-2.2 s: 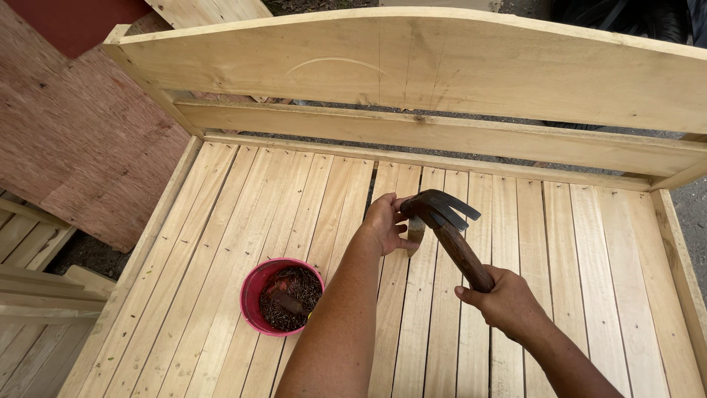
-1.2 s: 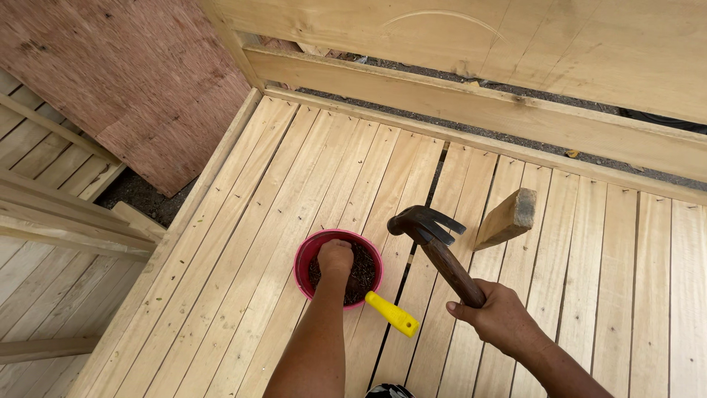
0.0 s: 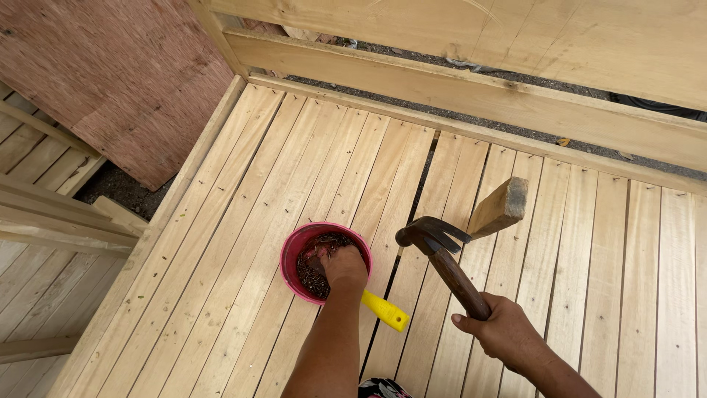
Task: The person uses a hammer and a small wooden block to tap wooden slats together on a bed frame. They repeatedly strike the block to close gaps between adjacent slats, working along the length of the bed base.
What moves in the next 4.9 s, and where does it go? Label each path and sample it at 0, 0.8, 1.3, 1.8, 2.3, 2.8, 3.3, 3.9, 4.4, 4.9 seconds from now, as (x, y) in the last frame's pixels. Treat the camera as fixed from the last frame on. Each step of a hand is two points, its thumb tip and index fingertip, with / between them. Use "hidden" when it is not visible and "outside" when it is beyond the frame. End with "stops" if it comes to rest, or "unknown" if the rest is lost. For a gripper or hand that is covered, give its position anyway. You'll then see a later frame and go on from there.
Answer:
claw hammer with wooden handle: (446, 265) (447, 265) (460, 269) (494, 276) (512, 292) (500, 309) (496, 307) (496, 311) (492, 315) (506, 311)
left hand: (354, 263)/(354, 261) (337, 246)/(340, 243) (350, 234)/(350, 231) (416, 239)/(416, 236) (454, 257)/(453, 253) (448, 272)/(449, 270) (450, 273)/(452, 273) (451, 280)/(453, 280) (450, 281)/(451, 280) (426, 265)/(434, 265)
right hand: (453, 318)/(472, 330) (453, 319)/(471, 328) (469, 324)/(480, 329) (494, 330)/(511, 341) (509, 342)/(523, 352) (505, 357)/(518, 368) (503, 355)/(512, 362) (500, 356)/(514, 368) (498, 353)/(508, 364) (496, 344)/(508, 359)

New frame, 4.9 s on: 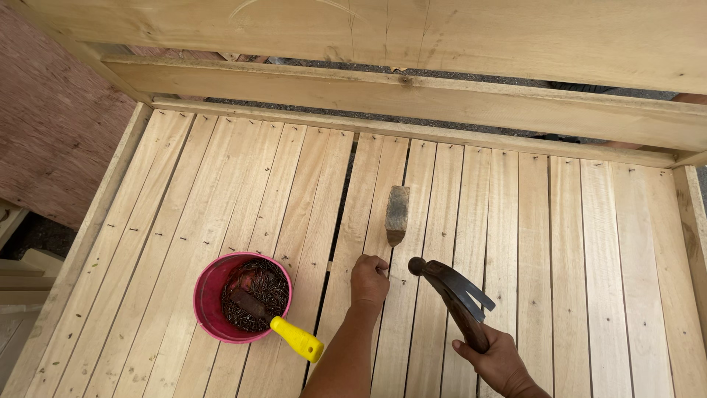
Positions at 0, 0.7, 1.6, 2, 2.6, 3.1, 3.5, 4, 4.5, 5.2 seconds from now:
claw hammer with wooden handle: (460, 304) (462, 304) (458, 233) (486, 283) (457, 325) (459, 289) (462, 308) (459, 289) (458, 287) (452, 280)
wedge-shaped wooden block: (397, 214) (400, 228) (405, 213) (412, 223) (411, 225) (407, 227) (404, 206) stops
left hand: (377, 270)/(385, 269) (435, 179)/(425, 180) (365, 155)/(413, 183) (433, 173)/(416, 189) (428, 184)/(420, 199) (425, 185)/(413, 190) (391, 159)/(396, 179) (406, 271)/(404, 273) (412, 277)/(408, 273) (403, 273)/(405, 271)
right hand: (453, 340)/(467, 353) (460, 339)/(472, 344) (456, 289)/(475, 304) (473, 317)/(487, 326) (461, 355)/(472, 352) (460, 323)/(475, 336) (458, 345)/(474, 349) (465, 329)/(481, 339) (463, 325)/(478, 332) (456, 317)/(474, 323)

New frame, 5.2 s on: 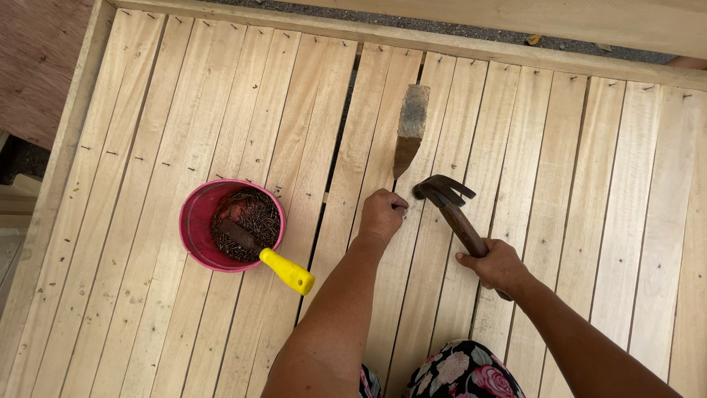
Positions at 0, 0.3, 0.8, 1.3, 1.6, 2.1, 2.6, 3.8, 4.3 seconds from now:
claw hammer with wooden handle: (455, 219) (453, 219) (451, 224) (455, 240) (450, 245) (455, 238) (449, 239) (450, 244) (440, 226)
left hand: (404, 210)/(407, 208) (401, 211)/(404, 212) (399, 212)/(402, 212) (404, 216)/(404, 215) (402, 216)/(403, 215) (380, 198)/(387, 194) (438, 113)/(433, 98) (433, 101)/(431, 89) (432, 102)/(425, 81)
right hand: (456, 256)/(473, 262) (455, 256)/(472, 264) (455, 262)/(471, 273) (453, 276)/(474, 291) (452, 284)/(472, 299) (447, 277)/(461, 289) (449, 275)/(464, 287) (448, 267)/(459, 273) (447, 269)/(458, 270)

